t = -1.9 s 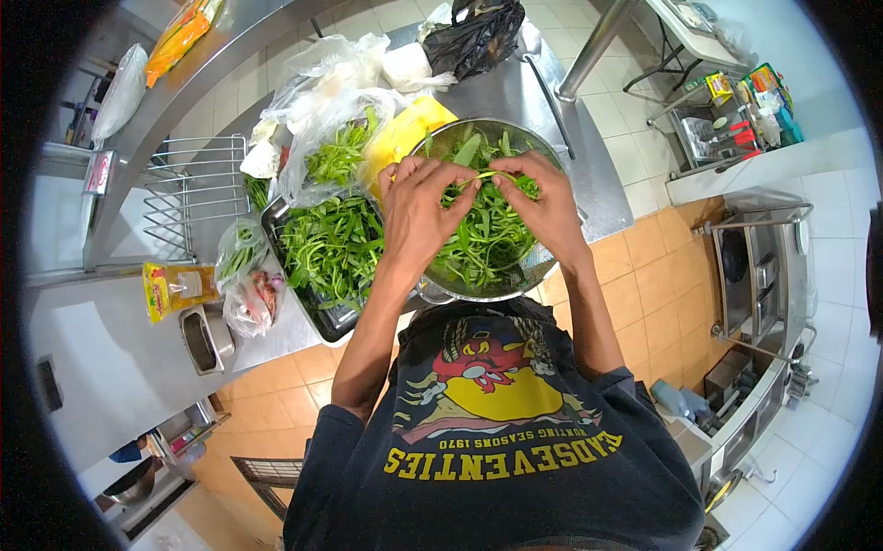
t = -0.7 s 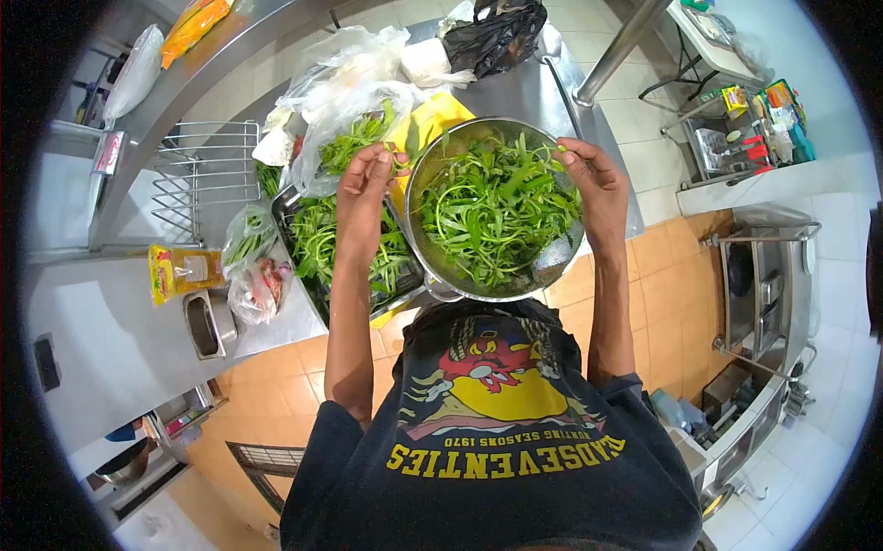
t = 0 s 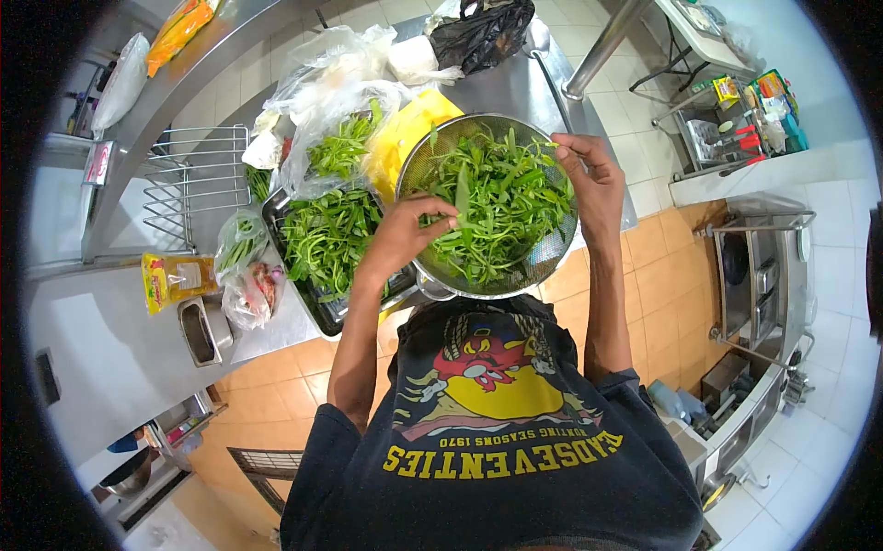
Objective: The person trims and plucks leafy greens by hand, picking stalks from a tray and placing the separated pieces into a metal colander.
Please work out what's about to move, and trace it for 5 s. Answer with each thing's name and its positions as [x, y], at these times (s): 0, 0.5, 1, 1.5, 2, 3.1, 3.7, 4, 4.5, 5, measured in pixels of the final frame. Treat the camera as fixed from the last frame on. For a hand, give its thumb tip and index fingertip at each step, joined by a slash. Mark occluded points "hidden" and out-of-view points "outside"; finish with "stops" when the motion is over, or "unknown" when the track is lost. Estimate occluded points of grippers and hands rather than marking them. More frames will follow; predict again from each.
leafy green stalk: [548, 146] [511, 158] [508, 169] [497, 161] [493, 168] hidden hidden hidden hidden hidden
left hand: [452, 220]/[452, 211] [484, 174]/[481, 156] [486, 176]/[483, 168] [473, 169]/[475, 163] [483, 175]/[483, 161] [327, 226]/[322, 214] [414, 208]/[414, 191] [468, 184]/[462, 156] stops
right hand: [558, 151]/[555, 138] [522, 162]/[520, 153] [508, 179]/[509, 165] [513, 174]/[510, 162] [504, 175]/[504, 160] [478, 230]/[484, 222] [507, 194]/[510, 191] [513, 188]/[513, 184] [508, 198]/[507, 189] [506, 181]/[506, 171]

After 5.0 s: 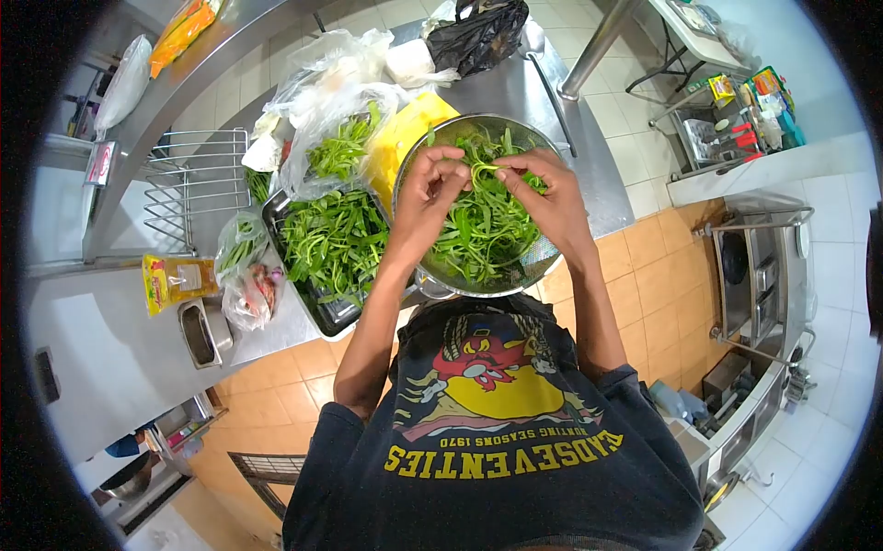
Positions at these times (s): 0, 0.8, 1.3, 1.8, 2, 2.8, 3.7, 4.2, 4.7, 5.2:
left hand: [470, 178]/[459, 155] [458, 171]/[461, 156] [481, 185]/[480, 163] [466, 174]/[469, 164] [460, 166]/[463, 152] [476, 184]/[470, 170] [479, 186]/[477, 175] [477, 183]/[480, 184] [475, 175]/[481, 169] [477, 185]/[467, 177]

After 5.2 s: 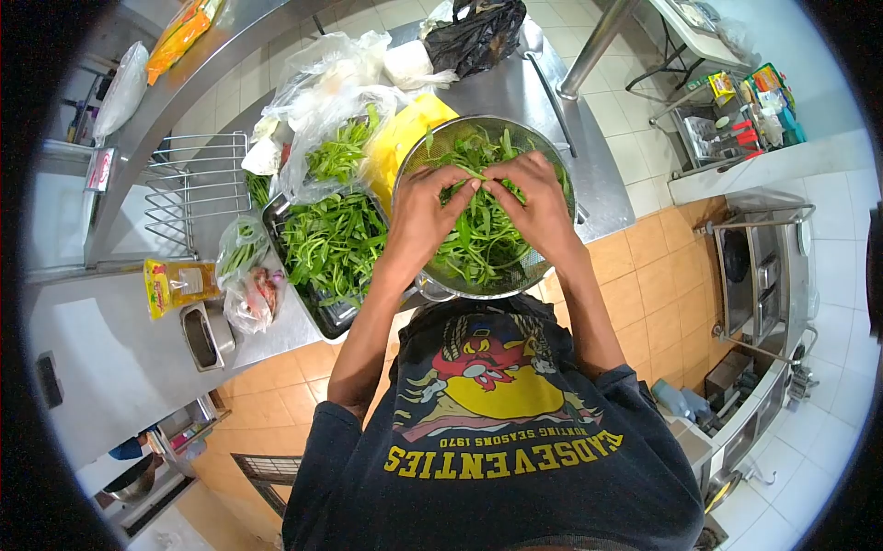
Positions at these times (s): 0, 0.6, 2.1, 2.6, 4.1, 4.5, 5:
left hand: [475, 188]/[465, 179] [465, 176]/[471, 177] [337, 208]/[334, 195] [481, 191]/[475, 165] [464, 190]/[460, 180] [336, 227]/[335, 220] [391, 211]/[390, 203]
right hand: [491, 188]/[492, 178] [498, 180]/[502, 171] [501, 182]/[498, 165] [498, 189]/[500, 173] [498, 187]/[491, 176] [506, 187]/[497, 178] [497, 207]/[496, 198]

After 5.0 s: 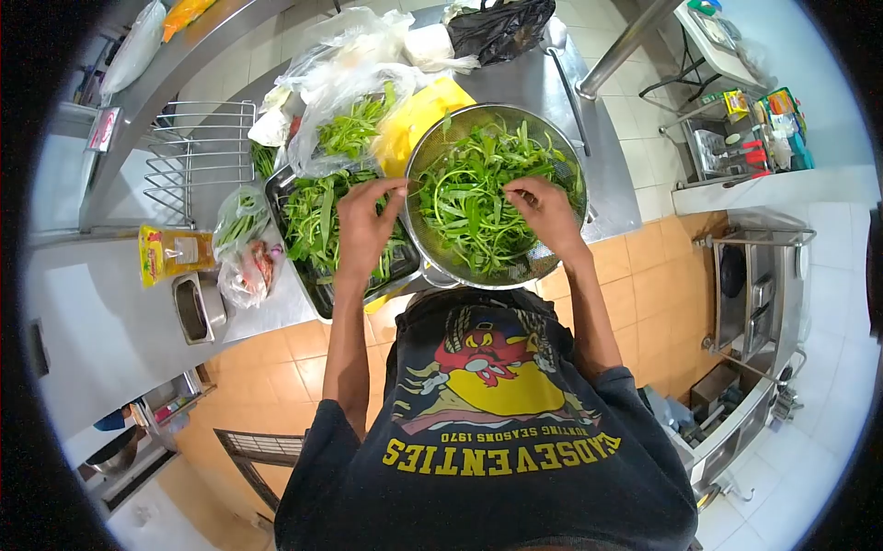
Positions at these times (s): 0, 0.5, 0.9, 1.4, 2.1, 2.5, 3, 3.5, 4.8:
leafy green stalk: hidden [459, 173] [468, 118] [492, 139] [515, 157] [514, 161] [495, 141] [501, 150] [511, 157]
left hand: [403, 191]/[403, 183] [448, 181]/[447, 171] [453, 147]/[447, 133] [489, 168]/[482, 158] [486, 161]/[474, 133] [490, 164]/[488, 151] [472, 154]/[473, 150] [476, 157]/[481, 155] [488, 168]/[481, 164]
right hand: [510, 197]/[510, 188] [525, 196]/[528, 190] [545, 186]/[548, 182] [529, 177]/[529, 167] [537, 176]/[536, 169] [539, 179]/[534, 162] [548, 166]/[547, 148] [569, 151]/[566, 145] [527, 185]/[521, 180]

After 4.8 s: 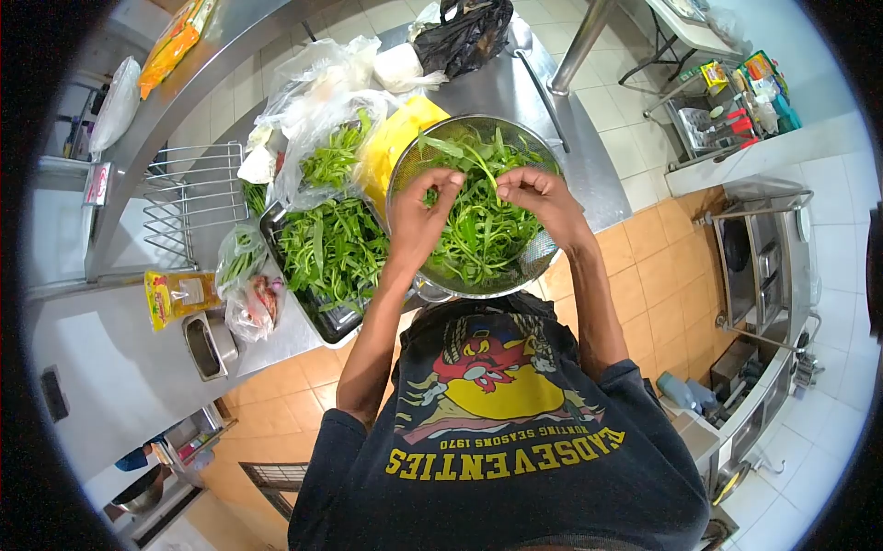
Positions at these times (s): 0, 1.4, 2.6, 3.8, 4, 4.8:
leafy green stalk: [483, 167] [483, 180] [486, 168] [479, 183] [474, 183] [473, 194]
left hand: [461, 181]/[455, 177] [465, 188]/[466, 173] [422, 200]/[423, 179] [463, 192]/[459, 180] [451, 192]/[447, 180] [471, 200]/[467, 191]
right hand: [502, 191]/[496, 187] [500, 183]/[496, 171] [503, 171]/[499, 163] [490, 189]/[487, 176] [496, 190]/[493, 177] [490, 200]/[491, 188]

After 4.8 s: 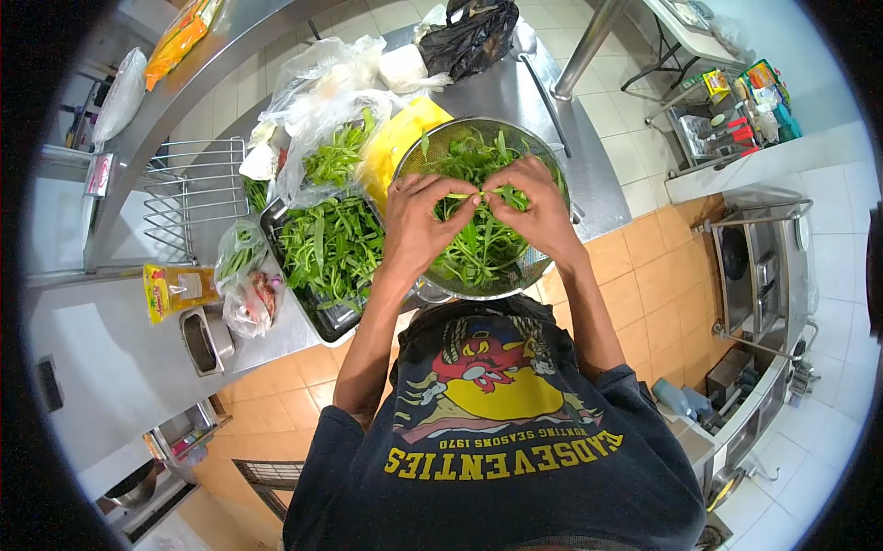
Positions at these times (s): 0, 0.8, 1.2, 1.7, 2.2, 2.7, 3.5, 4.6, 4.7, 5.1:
leafy green stalk: [476, 196] [460, 198] [483, 180] [507, 164] [475, 177] [526, 167] [475, 181] [466, 189] [463, 189] [372, 214]
left hand: [474, 202]/[469, 192] [450, 200]/[452, 200] [425, 197]/[429, 198] [339, 231]/[333, 218] [462, 188]/[458, 171] [448, 177]/[452, 178] [466, 193]/[465, 179] [459, 191]/[461, 193] [454, 192]/[456, 192] [376, 194]/[382, 187]
right hand: [492, 201]/[493, 190] [467, 204]/[466, 196] [486, 183]/[485, 178] [516, 174]/[504, 155] [488, 183]/[487, 174] [512, 171]/[511, 162] [487, 188]/[488, 178] [469, 195]/[470, 186] [467, 195]/[468, 188] [518, 175]/[515, 165]

